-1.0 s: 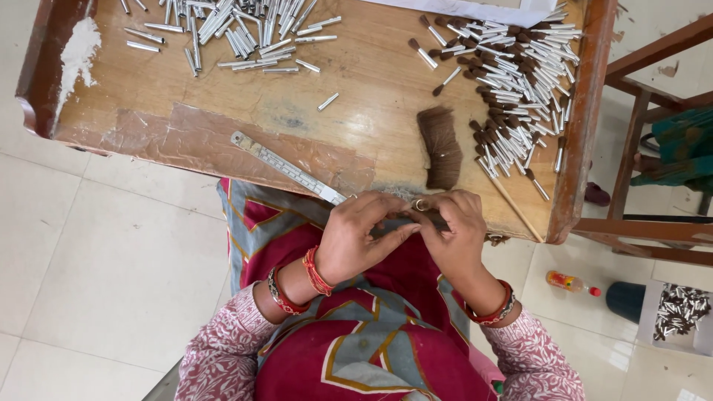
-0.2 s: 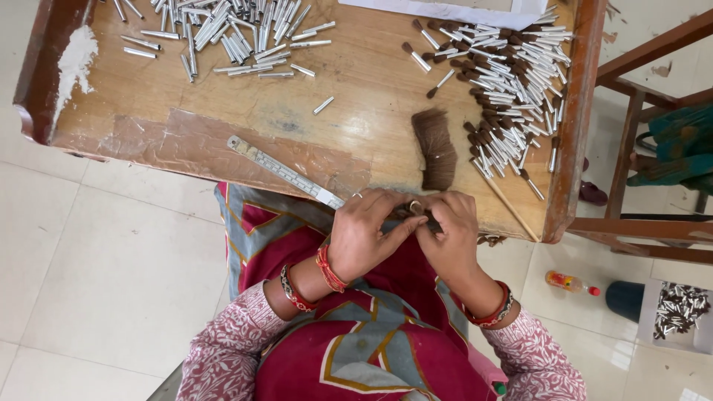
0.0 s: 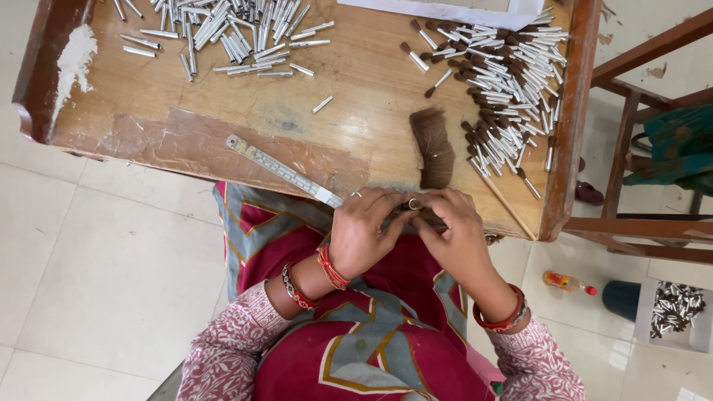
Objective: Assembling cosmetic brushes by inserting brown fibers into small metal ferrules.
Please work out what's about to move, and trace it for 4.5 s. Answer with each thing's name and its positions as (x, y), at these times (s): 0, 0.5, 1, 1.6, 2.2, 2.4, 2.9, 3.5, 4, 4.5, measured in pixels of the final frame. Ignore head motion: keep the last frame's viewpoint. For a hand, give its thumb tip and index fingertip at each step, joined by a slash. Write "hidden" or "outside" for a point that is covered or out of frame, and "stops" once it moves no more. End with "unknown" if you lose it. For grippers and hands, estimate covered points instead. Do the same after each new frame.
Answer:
small tuft of brown fibers: (413, 203) (412, 204) (428, 206) (412, 237) (412, 240) (416, 250) (407, 247) (415, 230) (417, 244) (421, 250)
silver metal ferrule: (322, 104) (322, 104) (322, 104) (322, 104) (322, 104) (322, 104) (322, 104) (345, 114) (406, 241) (412, 245)
left hand: (409, 216)/(404, 200) (404, 217)/(401, 203) (410, 230)/(398, 204) (400, 235)/(411, 240) (396, 239)/(398, 239) (400, 246)/(401, 248) (398, 247)/(402, 248) (340, 122)/(345, 103) (395, 229)/(398, 226) (400, 235)/(402, 233)
right hand: (416, 220)/(417, 199) (412, 211)/(414, 197) (435, 212)/(433, 206) (422, 237)/(421, 228) (406, 265)/(406, 229) (409, 256)/(410, 230) (419, 249)/(411, 238) (425, 235)/(423, 225) (425, 245)/(425, 237) (425, 246)/(426, 236)

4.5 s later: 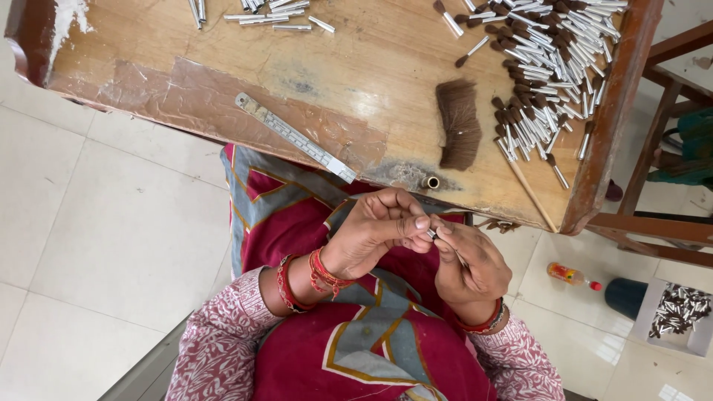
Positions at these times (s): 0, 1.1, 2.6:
right hand: (442, 234)/(445, 224) (434, 234)/(434, 211) (417, 254)/(444, 215)

